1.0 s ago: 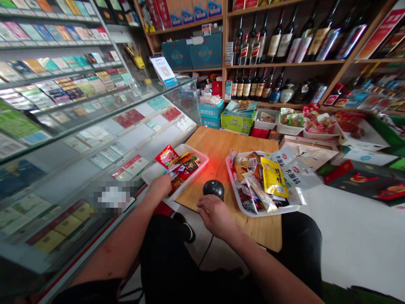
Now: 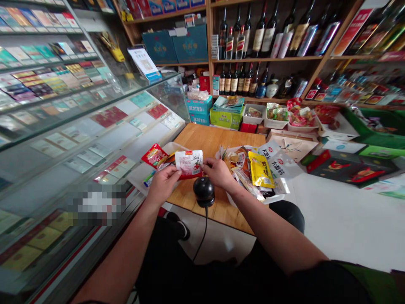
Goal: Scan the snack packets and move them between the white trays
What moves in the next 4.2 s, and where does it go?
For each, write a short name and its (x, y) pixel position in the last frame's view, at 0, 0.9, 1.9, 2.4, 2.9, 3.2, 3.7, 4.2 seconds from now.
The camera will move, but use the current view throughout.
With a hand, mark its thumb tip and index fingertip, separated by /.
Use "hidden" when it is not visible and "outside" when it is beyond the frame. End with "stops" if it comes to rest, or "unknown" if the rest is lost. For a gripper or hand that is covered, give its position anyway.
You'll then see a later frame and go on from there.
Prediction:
red and white snack packet: (189, 164) (198, 166) (240, 159) (261, 166) (263, 172) stops
left hand: (182, 171)/(184, 172) (191, 169)/(193, 171) (237, 164)/(233, 166) (262, 168)/(257, 167) (246, 181)/(245, 180) (205, 196)/(205, 196) (164, 206)/(165, 207) (164, 172)/(163, 171)
right hand: (203, 166)/(203, 172) (209, 167)/(208, 170) (256, 160)/(257, 160) (276, 168)/(275, 165) (266, 186)/(262, 188) (242, 211)/(239, 215) (208, 215)/(206, 218) (195, 218)/(192, 222)

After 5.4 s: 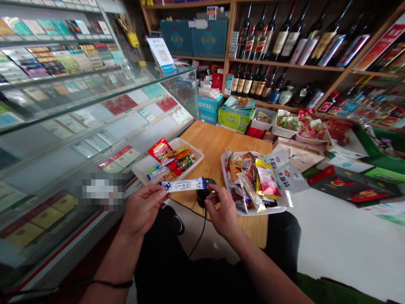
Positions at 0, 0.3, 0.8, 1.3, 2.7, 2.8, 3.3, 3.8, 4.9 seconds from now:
blue and white stick packet: (182, 185) (197, 196) (199, 190) (203, 186) (204, 195) (200, 193) (198, 194) (205, 199) (201, 172)
left hand: (166, 191)/(163, 189) (181, 197)/(179, 194) (185, 189)/(184, 191) (188, 185)/(187, 187) (193, 192)/(191, 188) (193, 189)/(189, 181) (206, 194)/(199, 191) (206, 201)/(206, 200) (190, 173)/(188, 170)
right hand: (209, 200)/(208, 188) (215, 199)/(210, 192) (214, 193)/(210, 198) (218, 187)/(218, 188) (214, 197)/(214, 193) (213, 199)/(213, 200) (202, 207)/(204, 210) (212, 197)/(207, 195) (216, 171)/(215, 170)

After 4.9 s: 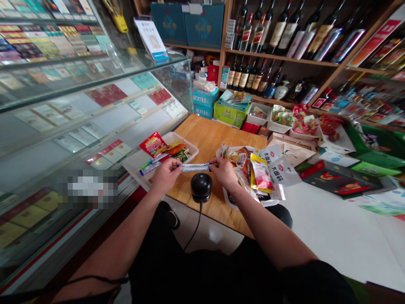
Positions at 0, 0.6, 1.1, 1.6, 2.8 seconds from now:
blue and white stick packet: (196, 167) (195, 168) (200, 164) (227, 166) hidden
left hand: (183, 167)/(182, 165) (184, 166)/(183, 164) (188, 163)/(188, 162) (216, 164)/(212, 160) (254, 156)/(257, 149)
right hand: (211, 166)/(209, 165) (210, 167)/(207, 166) (215, 163)/(214, 158) (242, 171)/(239, 170) (231, 203)/(231, 179)

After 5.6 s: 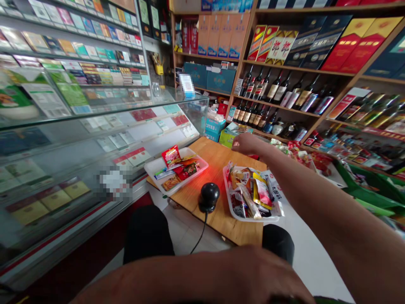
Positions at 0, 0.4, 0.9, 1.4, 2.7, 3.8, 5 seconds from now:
yellow snack pouch with black lettering: (188, 160) (188, 160) (185, 157) (184, 152) (209, 155) (209, 163) (227, 162)
right hand: (234, 148)/(235, 148) (210, 166)/(210, 167) (192, 155)/(190, 154) (188, 144)/(188, 147) (208, 158)/(211, 162) (213, 171)/(211, 172) (229, 163)/(230, 166)

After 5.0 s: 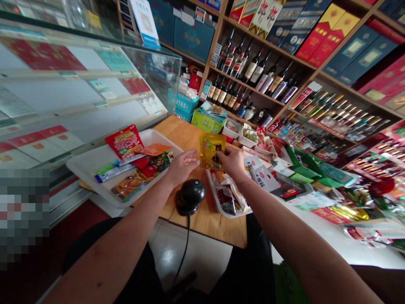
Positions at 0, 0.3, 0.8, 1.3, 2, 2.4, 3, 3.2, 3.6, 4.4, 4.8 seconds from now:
yellow snack pouch with black lettering: (213, 151) (220, 156) (216, 163) (215, 162) (214, 155) stops
orange snack pouch: (156, 149) (156, 149) (156, 149) (156, 149) (156, 149) (154, 148) (156, 145) (155, 145) (162, 146) (164, 142) (161, 149)
left hand: (201, 162)/(199, 151) (205, 161)/(203, 153) (204, 164)/(202, 157) (193, 160)/(192, 155) (155, 166)/(152, 154) unknown
right hand: (219, 153)/(220, 156) (226, 155)/(225, 158) (219, 163)/(221, 165) (213, 149)/(216, 147) (167, 153)/(164, 145) (163, 143)/(162, 145) (167, 132)/(164, 132) (173, 138)/(175, 133) (174, 152)/(177, 158) (168, 169)/(164, 170) (177, 159)/(174, 156)

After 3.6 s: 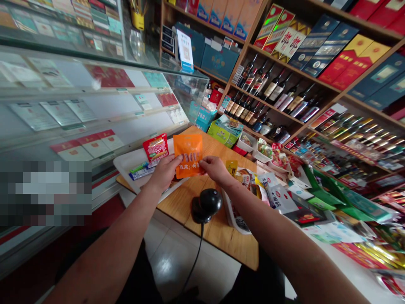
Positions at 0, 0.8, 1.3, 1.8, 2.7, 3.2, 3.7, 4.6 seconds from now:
orange snack pouch: (189, 155) (192, 153) (188, 158) (195, 159) (208, 168) (210, 171) (210, 171) (236, 162)
left hand: (185, 155)/(189, 157) (196, 172)/(197, 165) (185, 166)/(187, 163) (187, 167)/(190, 166) (195, 177)/(195, 180) (198, 179)/(197, 183) (198, 178)/(197, 182) (210, 171)/(209, 169)
right hand: (199, 162)/(201, 168) (195, 177)/(192, 178) (203, 169)/(201, 166) (208, 168)/(207, 164) (214, 174)/(213, 175) (214, 178)/(213, 178) (214, 176)/(213, 177) (235, 168)/(238, 176)

